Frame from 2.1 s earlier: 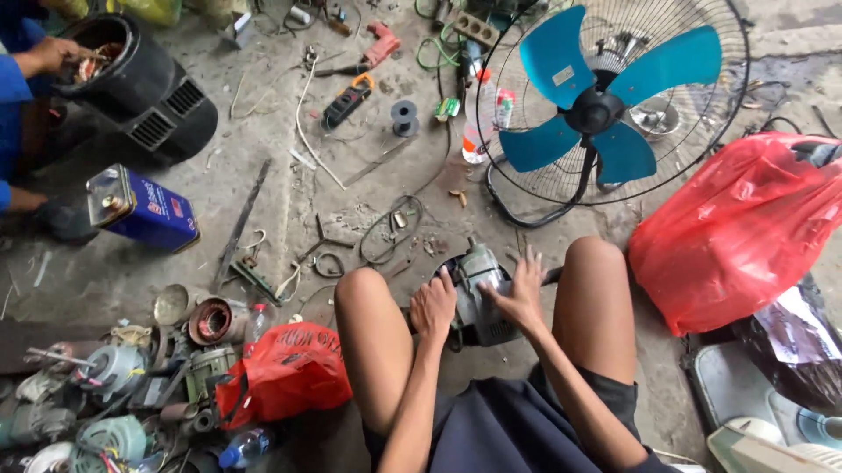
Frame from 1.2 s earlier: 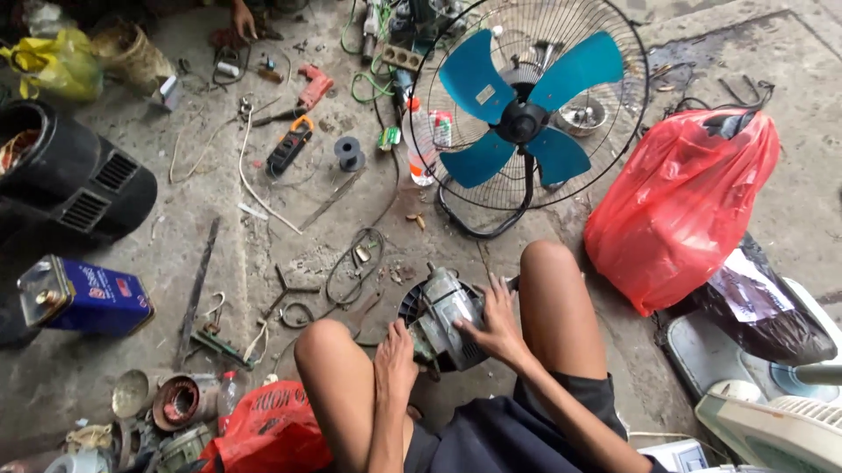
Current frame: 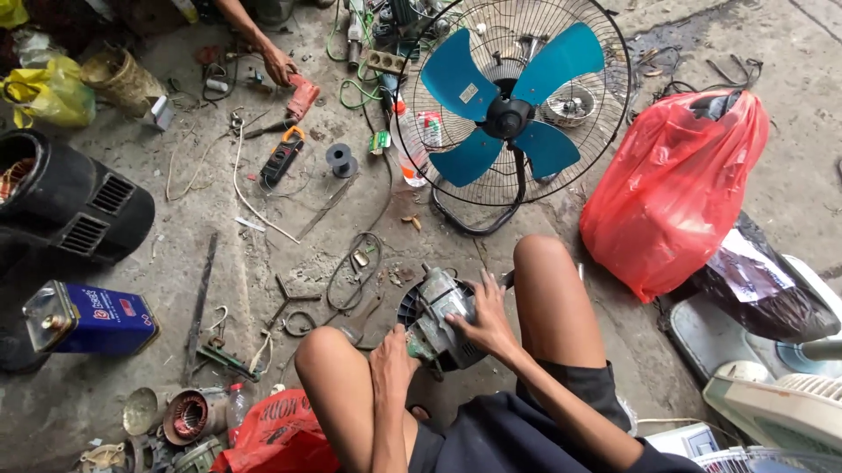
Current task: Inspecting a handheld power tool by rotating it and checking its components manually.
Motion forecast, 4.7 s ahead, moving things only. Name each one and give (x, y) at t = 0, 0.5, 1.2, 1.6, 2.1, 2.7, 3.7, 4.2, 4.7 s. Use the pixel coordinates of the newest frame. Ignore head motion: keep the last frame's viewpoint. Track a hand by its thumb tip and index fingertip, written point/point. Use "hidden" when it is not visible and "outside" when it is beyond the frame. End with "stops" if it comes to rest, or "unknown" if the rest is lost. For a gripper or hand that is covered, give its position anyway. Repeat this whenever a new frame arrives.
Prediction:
left hand: (410, 358)/(400, 341) (402, 355)/(405, 321) (408, 360)/(406, 323) (413, 363)/(408, 326) (409, 362)/(407, 332) (441, 375)/(418, 332) (435, 324)/(421, 335) (435, 317)/(420, 335) (432, 321)/(420, 342)
right hand: (447, 317)/(464, 281) (445, 315)/(472, 267) (440, 324)/(466, 277) (448, 330)/(467, 280) (448, 319)/(479, 281) (450, 317)/(477, 273) (454, 338)/(475, 287) (444, 313)/(466, 268) (451, 338)/(470, 296)

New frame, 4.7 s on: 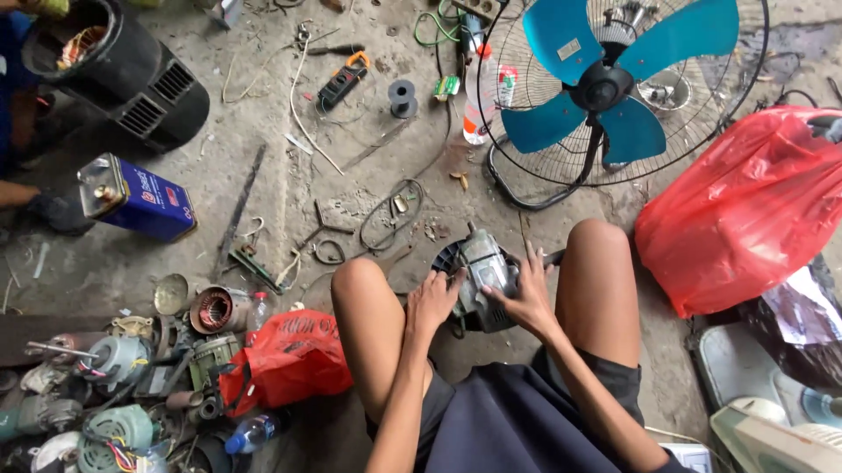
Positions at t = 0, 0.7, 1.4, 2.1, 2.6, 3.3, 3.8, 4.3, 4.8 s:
left hand: (465, 270)/(445, 288) (470, 272)/(441, 268) (476, 271)/(464, 273) (439, 249)/(438, 255) (438, 249)/(438, 252) (440, 248)/(438, 253) (440, 252)/(438, 256) (447, 260)/(445, 262) (445, 260)/(444, 264)
right hand: (479, 291)/(506, 256) (472, 270)/(498, 236) (482, 267)/(496, 237) (555, 252)/(540, 282) (545, 251)/(530, 275) (547, 252)/(534, 287) (509, 243)/(503, 222) (499, 272)/(496, 250) (485, 311)/(485, 268)

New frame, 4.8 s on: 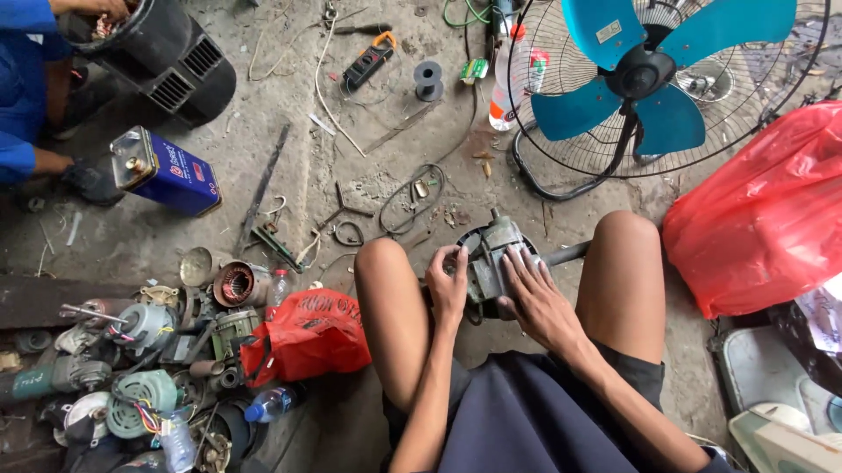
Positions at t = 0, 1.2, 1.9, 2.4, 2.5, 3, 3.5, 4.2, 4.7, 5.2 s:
left hand: (463, 247)/(462, 251) (464, 248)/(464, 253) (464, 249)/(463, 253) (464, 248)/(465, 254) (466, 249)/(465, 254) (492, 259)/(490, 261) (506, 278)/(503, 265) (563, 323)/(540, 304) (503, 275)/(512, 267) (516, 283)/(512, 278)
right hand: (500, 299)/(503, 257) (492, 331)/(510, 281) (486, 315)/(504, 274) (487, 310)/(503, 273) (484, 305)/(500, 266) (499, 265)/(503, 255) (532, 256)/(539, 253) (545, 256)/(552, 239) (523, 301)/(512, 275) (527, 306)/(511, 284)

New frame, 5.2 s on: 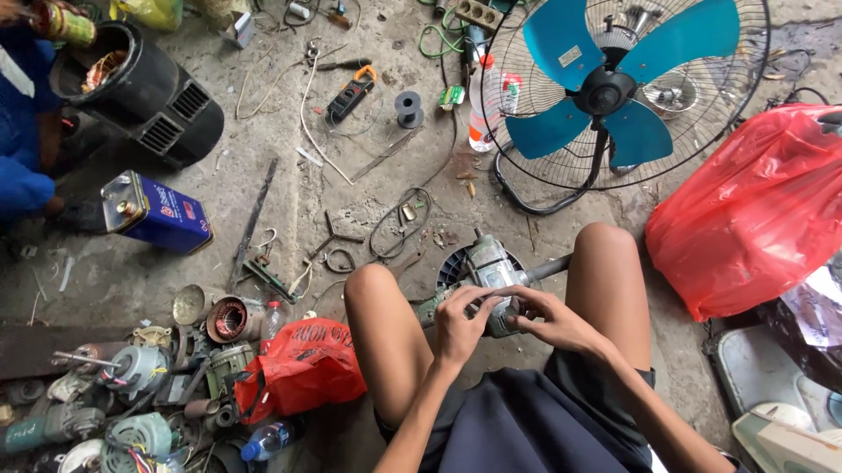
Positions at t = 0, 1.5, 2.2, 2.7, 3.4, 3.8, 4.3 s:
left hand: (499, 297)/(495, 293) (438, 249)/(440, 280) (440, 252)/(441, 280) (444, 252)/(441, 277) stops
right hand: (513, 320)/(495, 299) (503, 265)/(502, 254) (488, 274)/(498, 273) (494, 273)/(502, 268) (500, 277)/(502, 269) (499, 282)/(503, 275) (504, 284)/(507, 277)

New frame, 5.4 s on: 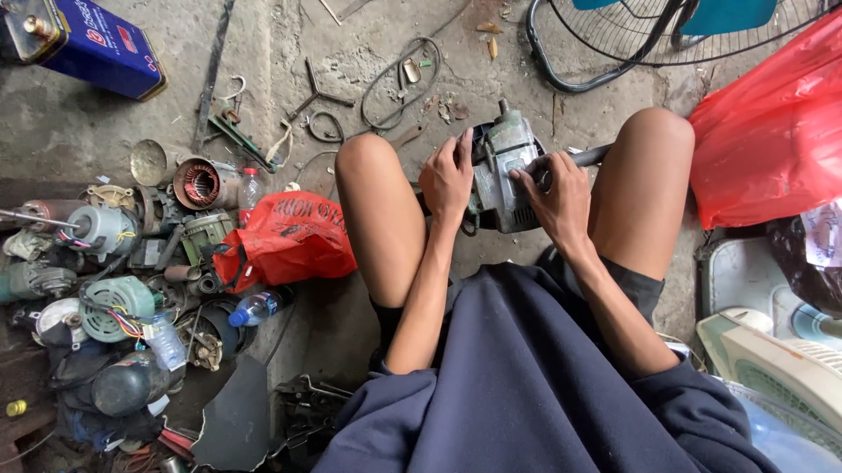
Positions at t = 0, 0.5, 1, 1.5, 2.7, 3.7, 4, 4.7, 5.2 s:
right hand: (512, 171)/(532, 174) (508, 165)/(534, 169) (502, 154)/(530, 155) (501, 166)/(542, 136) (494, 178)/(526, 167) (514, 148)/(534, 149) (511, 164)/(531, 164) (512, 165)/(537, 169) (513, 156)/(540, 160)

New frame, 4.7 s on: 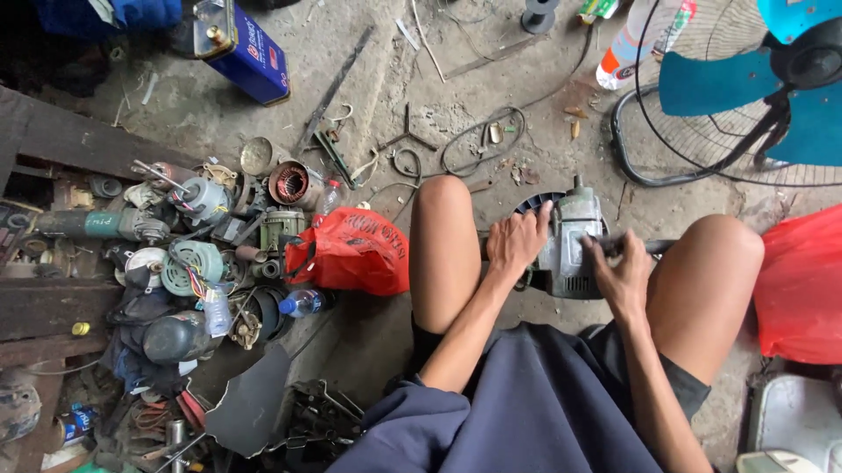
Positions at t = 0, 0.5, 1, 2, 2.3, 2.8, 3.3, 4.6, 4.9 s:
right hand: (583, 240)/(605, 250) (586, 232)/(611, 243) (590, 227)/(609, 237) (590, 258)/(615, 275) (595, 253)/(621, 266) (598, 258)/(624, 273) (604, 238)/(625, 252) (586, 214)/(610, 227) (579, 209)/(603, 221)

